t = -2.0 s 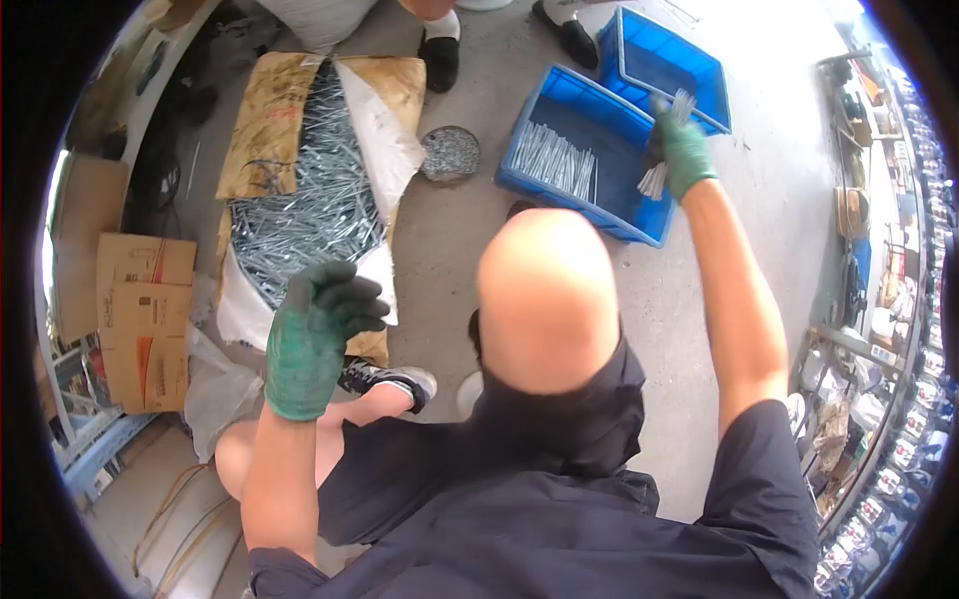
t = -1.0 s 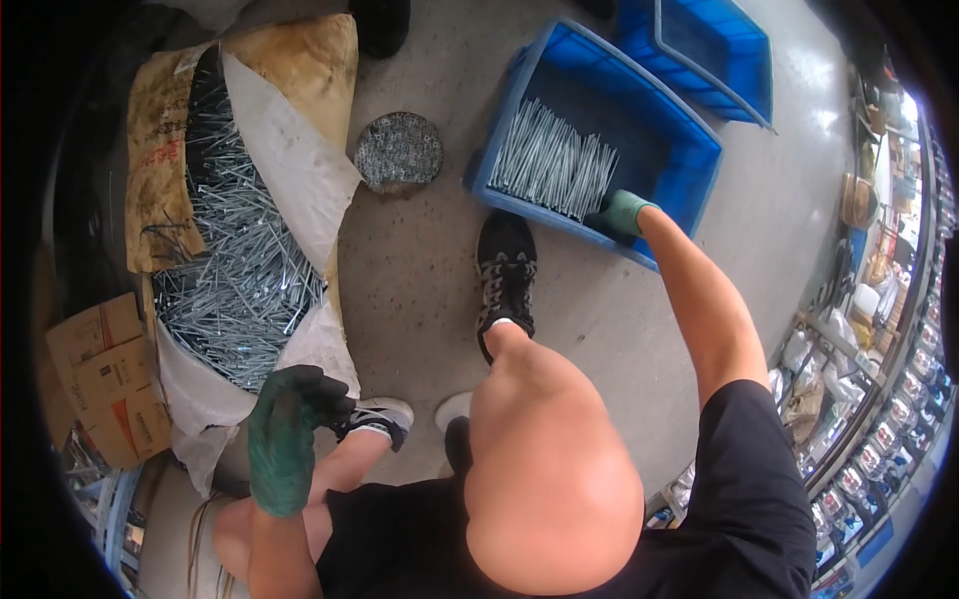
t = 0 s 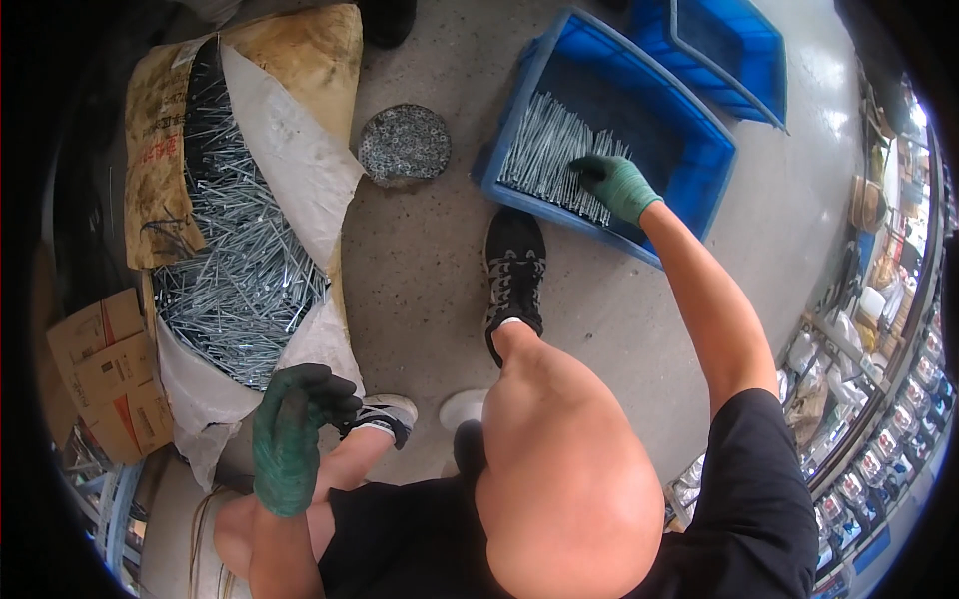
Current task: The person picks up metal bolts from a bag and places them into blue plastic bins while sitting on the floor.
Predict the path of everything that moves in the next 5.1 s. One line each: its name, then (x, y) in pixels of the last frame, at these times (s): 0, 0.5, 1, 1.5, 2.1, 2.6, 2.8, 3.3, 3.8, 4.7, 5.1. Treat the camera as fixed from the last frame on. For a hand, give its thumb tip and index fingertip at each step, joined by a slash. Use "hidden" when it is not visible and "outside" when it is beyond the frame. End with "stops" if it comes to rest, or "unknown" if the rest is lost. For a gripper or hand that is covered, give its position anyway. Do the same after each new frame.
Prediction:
bundle of long metal bolts: hidden hidden hidden hidden hidden hidden hidden hidden hidden (203, 304) (204, 284)
left hand: (292, 386)/(323, 373) (295, 384)/(324, 373) (325, 398)/(338, 376) (410, 460)/(392, 432) (423, 477)/(425, 473) (420, 482)/(409, 443) (442, 463)/(429, 410) (391, 468)/(397, 429) (390, 465)/(399, 431) (407, 502)/(409, 486) (416, 503)/(418, 485)
right hand: (586, 184)/(571, 170) (575, 203)/(563, 197) (613, 166)/(622, 166) (274, 238)/(262, 217) (211, 315)/(212, 284) (220, 297)/(227, 284) (223, 309)/(228, 293) (214, 327)/(214, 300) (216, 323)/(215, 292) (204, 321)/(202, 300) (203, 297)/(206, 284)

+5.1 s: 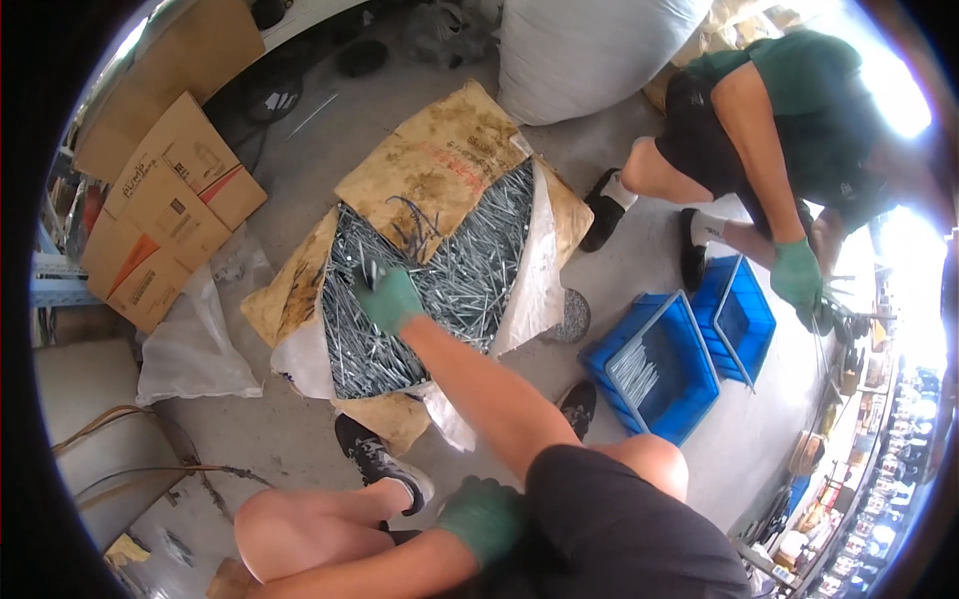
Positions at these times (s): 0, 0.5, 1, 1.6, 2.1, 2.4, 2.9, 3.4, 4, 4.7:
bundle of long metal bolts: (370, 276) (411, 278) (482, 291) (579, 442) (568, 423) (597, 419) (537, 403) (520, 453) (471, 428) (482, 461)
left hand: (514, 525)/(507, 518) (525, 518)/(523, 511) (531, 466)/(525, 429) (550, 450)/(550, 423) (544, 492)/(540, 428) (542, 470)/(567, 423) (465, 391)/(466, 357) (468, 434)/(516, 435) (443, 388)/(472, 376) (458, 392)/(488, 381)
right hand: (363, 283)/(368, 275) (404, 235)/(404, 228) (463, 224)/(457, 230) (596, 349)/(576, 362) (638, 339)/(582, 358) (657, 385)/(615, 381) (676, 507)/(616, 501) (675, 551)/(569, 511) (590, 555)/(594, 529) (607, 532)/(572, 545)

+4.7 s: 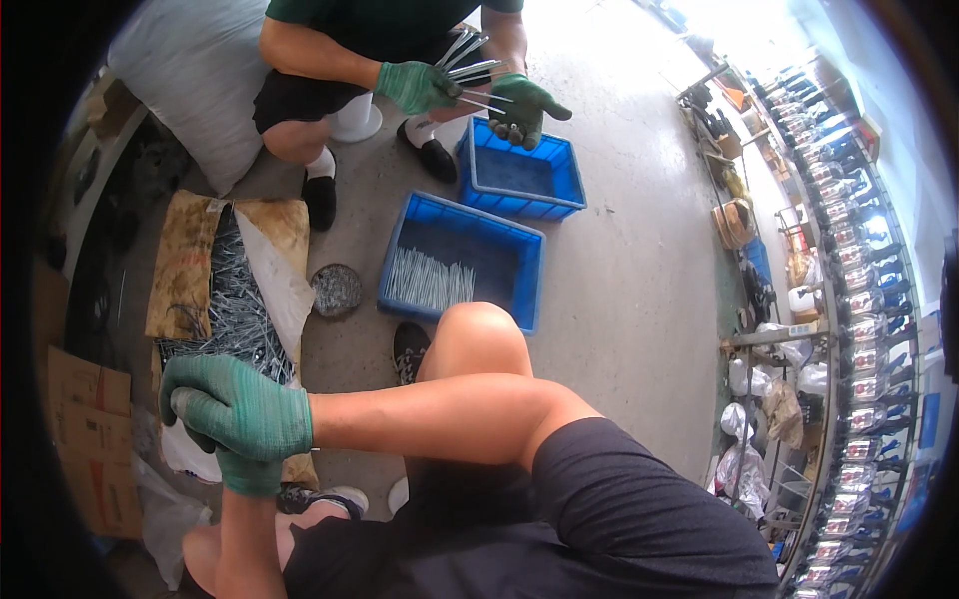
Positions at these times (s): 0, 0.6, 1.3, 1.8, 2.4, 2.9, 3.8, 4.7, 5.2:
bundle of long metal bolts: (202, 419) (213, 459) (216, 399) (237, 408) (229, 415) (236, 412) (235, 395) (246, 375) (268, 377)
left hand: (226, 397)/(244, 377) (224, 391)/(245, 372) (206, 408)/(228, 387) (238, 406)/(258, 402) (230, 404)/(268, 416) (238, 401)/(269, 387) (249, 408)/(282, 409) (256, 407)/(291, 398) (277, 411)/(304, 409)
right hand: (186, 403)/(187, 427) (201, 492)/(211, 470) (255, 516)/(246, 489) (234, 368)/(230, 344) (223, 382)/(228, 388) (221, 354)/(234, 363) (212, 370)/(201, 366) (225, 277)/(200, 295) (277, 199)/(253, 224)

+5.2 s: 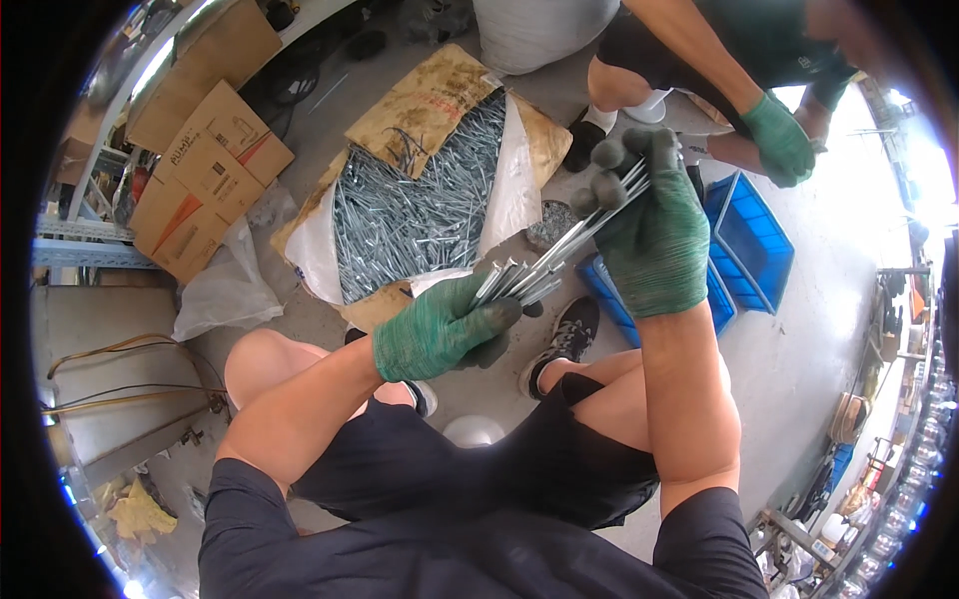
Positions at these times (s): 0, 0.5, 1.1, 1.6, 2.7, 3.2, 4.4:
bundle of long metal bolts: (539, 267) (486, 241) (504, 259) (487, 310) (516, 328) (484, 310) (498, 284)
left hand: (519, 301)/(528, 315) (493, 252)/(508, 282) (509, 276)/(519, 301) (490, 340)/(489, 343) (487, 358)/(478, 369) (484, 345)/(485, 346) (513, 294)/(503, 327)
right hand: (676, 141)/(630, 137) (633, 151)/(614, 167) (717, 127)/(685, 129) (526, 313)/(504, 298) (540, 343)/(504, 324) (657, 128)/(635, 157) (578, 181)/(571, 178)

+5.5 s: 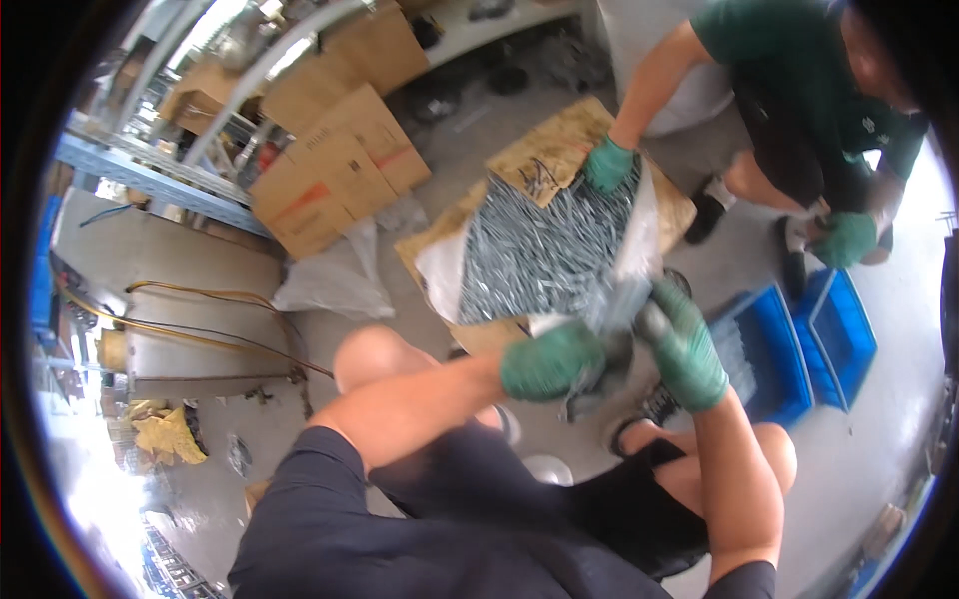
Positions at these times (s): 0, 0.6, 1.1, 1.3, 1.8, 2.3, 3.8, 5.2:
bundle of long metal bolts: (607, 322) (666, 353) (623, 380) (628, 364) (633, 345) (606, 386) (610, 361) (619, 392)
handful of small metal nuts: hidden hidden hidden hidden hidden hidden (670, 301) (696, 436)
left hand: (607, 355)/(613, 371) (611, 299)/(658, 330) (646, 344)/(655, 379) (655, 381)/(654, 388) (640, 376)/(624, 358) (597, 408)/(591, 386) (599, 370)/(580, 371) (610, 431)/(604, 425)
right hand: (624, 318)/(622, 305) (645, 326)/(640, 345) (716, 291)/(704, 353) (730, 282)/(708, 321) (654, 286)/(653, 304) (626, 349)/(619, 372) (683, 288)/(677, 289) (722, 441)/(701, 418)

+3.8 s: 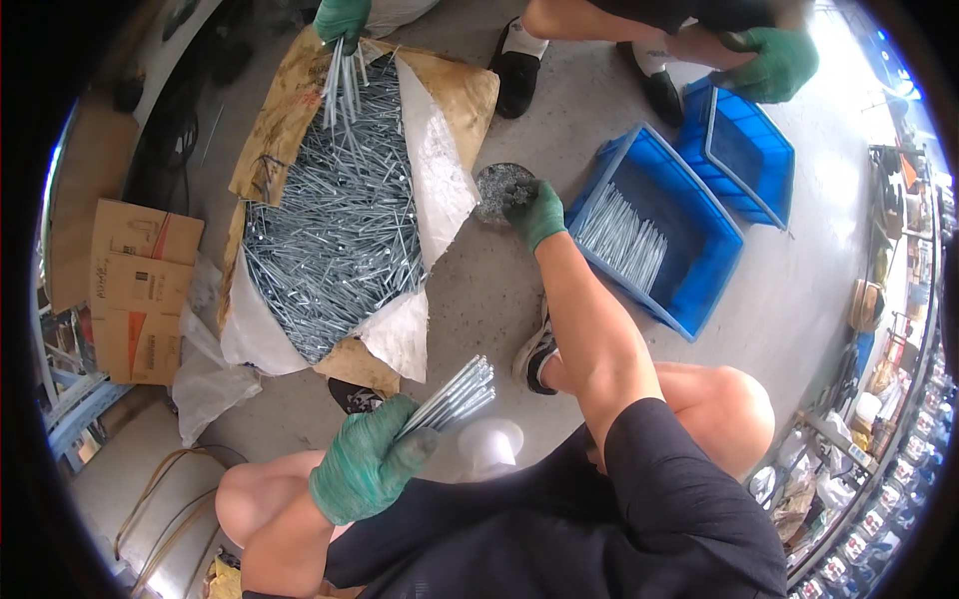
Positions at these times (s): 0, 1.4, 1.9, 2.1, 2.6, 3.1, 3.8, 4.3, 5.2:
bundle of long metal bolts: (447, 401) (440, 553) outside outside (377, 401) (522, 203) (594, 313) (527, 356) (522, 358)
handful of small metal nuts: (518, 196) (564, 593) hidden hidden hidden hidden hidden hidden (712, 343)
left hand: (435, 436)/(419, 431) (463, 573)/(459, 551) outside outside (361, 464)/(327, 461) (487, 290)/(447, 286) (576, 410)/(539, 401) (539, 437)/(520, 406) (521, 466)/(501, 422)
right hand: (527, 175)/(520, 178) outside/(561, 580) outside outside (582, 451)/(512, 417) (689, 235)/(628, 243) (750, 362)/(694, 312) (757, 393)/(700, 346) (748, 313)/(704, 280)

